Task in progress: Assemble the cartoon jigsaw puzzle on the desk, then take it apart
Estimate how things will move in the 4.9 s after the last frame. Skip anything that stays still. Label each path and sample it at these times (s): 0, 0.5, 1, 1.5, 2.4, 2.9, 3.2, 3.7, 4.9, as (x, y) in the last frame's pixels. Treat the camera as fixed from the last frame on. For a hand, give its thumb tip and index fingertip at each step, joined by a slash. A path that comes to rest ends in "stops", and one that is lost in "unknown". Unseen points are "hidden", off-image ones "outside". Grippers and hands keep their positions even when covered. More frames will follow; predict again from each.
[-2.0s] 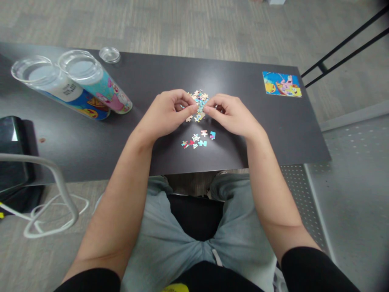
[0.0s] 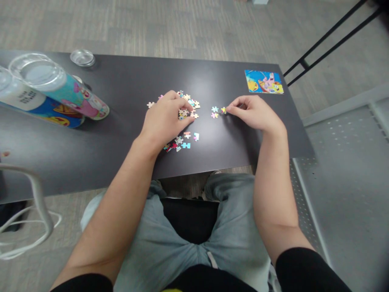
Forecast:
striped edge puzzle piece: hidden hidden hidden (168, 121) (157, 150) stops
pale green puzzle piece: hidden hidden hidden hidden hidden (190, 109) (193, 102) (187, 109) (163, 141)
left hand: (192, 119)/(190, 115) (194, 119)/(192, 118) (192, 114)/(189, 116) (171, 120)/(170, 117) (160, 146)/(155, 138) (169, 131)/(164, 127) (173, 123)/(168, 118) (185, 112)/(182, 115) (164, 141)/(154, 141)
right hand: (226, 111)/(227, 114) (223, 112)/(230, 112) (213, 110)/(215, 111) (191, 115)/(195, 114) (189, 114)/(194, 108) (189, 113)/(193, 108) (189, 111)/(198, 103) (188, 115)/(196, 104) (191, 116)/(193, 112)

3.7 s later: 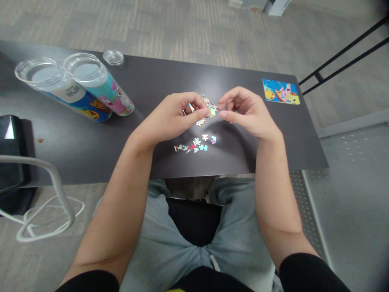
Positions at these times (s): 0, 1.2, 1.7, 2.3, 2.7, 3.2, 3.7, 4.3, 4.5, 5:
pale green puzzle piece: (211, 112) (182, 141) stops
turquoise patterned puzzle piece: hidden (208, 113) (208, 114) (230, 110) (227, 114) stops
left hand: (209, 114)/(204, 117) (183, 141)/(172, 139) (189, 131)/(181, 129) (197, 127)/(191, 125) (200, 128)/(196, 120) (202, 128)/(196, 123) (197, 129)/(193, 125) (192, 122)/(191, 120) (190, 120)/(189, 119) (190, 119)/(190, 118)
right hand: (213, 118)/(220, 108) (208, 119)/(211, 114) (207, 118)/(211, 115) (227, 116)/(233, 112) (246, 104)/(245, 104) (233, 117)/(230, 114) (217, 119)/(218, 117) (203, 123)/(206, 120) (199, 124)/(203, 121) (208, 120)/(210, 121)

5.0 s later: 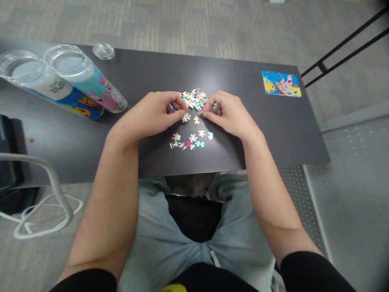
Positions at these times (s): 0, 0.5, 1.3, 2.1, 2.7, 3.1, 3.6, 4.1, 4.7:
cream and yellow puzzle piece: (196, 120) (196, 120) (198, 121) (209, 115) (208, 116) (212, 114) (216, 113) stops
right hand: (204, 115)/(206, 116) (211, 131)/(209, 123) (199, 149)/(200, 123) (208, 130)/(208, 111) (209, 115)/(207, 116) (218, 115)/(213, 112) (214, 120)/(204, 107) (214, 110)/(211, 107) (216, 100)/(213, 104)

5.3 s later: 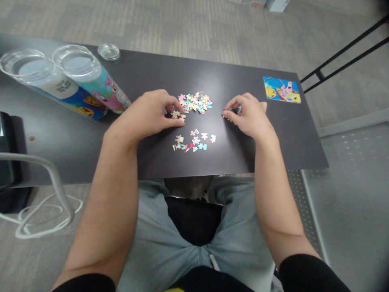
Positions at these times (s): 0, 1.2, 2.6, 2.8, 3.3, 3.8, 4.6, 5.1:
bright blue puzzle piece: hidden (164, 113) (164, 114) (167, 118) (171, 141) stops
navy and white puzzle piece: hidden (178, 115) (178, 115) (178, 115) (175, 122) (179, 138) stops
green patterned puzzle piece: hidden hidden (174, 106) (174, 106) (174, 106) (174, 106) (176, 111) (179, 121)
cream puzzle piece: hidden hidden (170, 101) (170, 101) (170, 101) (170, 101) (172, 100) (173, 113)
left hand: (183, 124)/(181, 115) (176, 120)/(175, 115) (162, 121)/(165, 114) (164, 122)/(167, 118) (167, 125)/(172, 124) (165, 114)/(172, 96) (168, 117)/(172, 101) (171, 116)/(173, 112)
right hand: (225, 115)/(225, 114) (189, 140)/(183, 141) (180, 145)/(176, 147) (180, 136)/(175, 132) (181, 128)/(172, 126) (192, 123)/(182, 127) (184, 123)/(178, 113) (184, 126)/(176, 123)

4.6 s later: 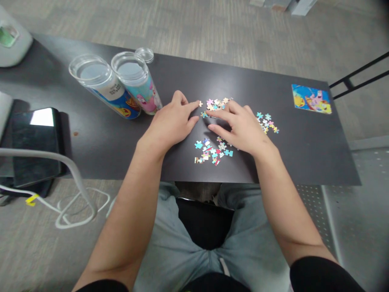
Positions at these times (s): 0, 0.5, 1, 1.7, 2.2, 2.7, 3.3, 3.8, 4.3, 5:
green patterned puzzle piece: (204, 114) (205, 124) (225, 126) hidden hidden hidden hidden hidden hidden hidden
cream puzzle piece: (200, 103) (201, 116) (208, 127) (210, 128) (254, 121) hidden hidden hidden hidden hidden
white and pink puzzle piece: hidden hidden hidden hidden hidden (238, 109) (235, 120) (233, 128) (227, 137) (222, 135)
blue and white puzzle piece: hidden hidden hidden hidden hidden hidden (239, 110) (237, 111) (234, 128) (230, 134)
left hand: (194, 119)/(198, 104) (197, 118)/(199, 114) (205, 129)/(206, 128) (201, 119)/(203, 120) (202, 120)/(202, 114) (206, 120)/(204, 117) (204, 120)/(202, 117) (225, 129)/(229, 123) (224, 136)/(226, 137) (217, 122)/(215, 123)
right hand: (210, 126)/(204, 115) (211, 129)/(201, 126) (227, 133)/(221, 125) (205, 151)/(210, 131) (234, 134)/(244, 127) (236, 111)/(233, 108) unknown

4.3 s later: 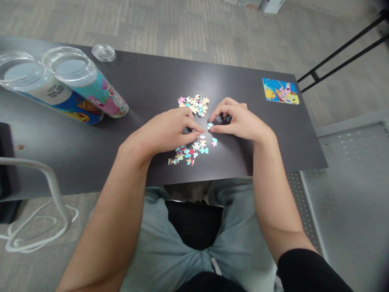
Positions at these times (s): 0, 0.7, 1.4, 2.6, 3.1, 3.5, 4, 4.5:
pink and blue puzzle piece: hidden hidden hidden (206, 108) (215, 118) (208, 137) stops
left hand: (198, 134)/(202, 136) (190, 121)/(190, 122) (191, 122)/(190, 119) (184, 116)/(185, 114) (183, 116)/(184, 114) (186, 117)/(186, 114) (197, 121)/(193, 119) (190, 122)/(191, 115)
right hand: (210, 131)/(210, 124) (201, 119)/(201, 115) (207, 119)/(203, 112) (209, 110)/(207, 112) (216, 111)/(221, 111) (201, 132)/(207, 122) (195, 120)/(202, 121) unknown

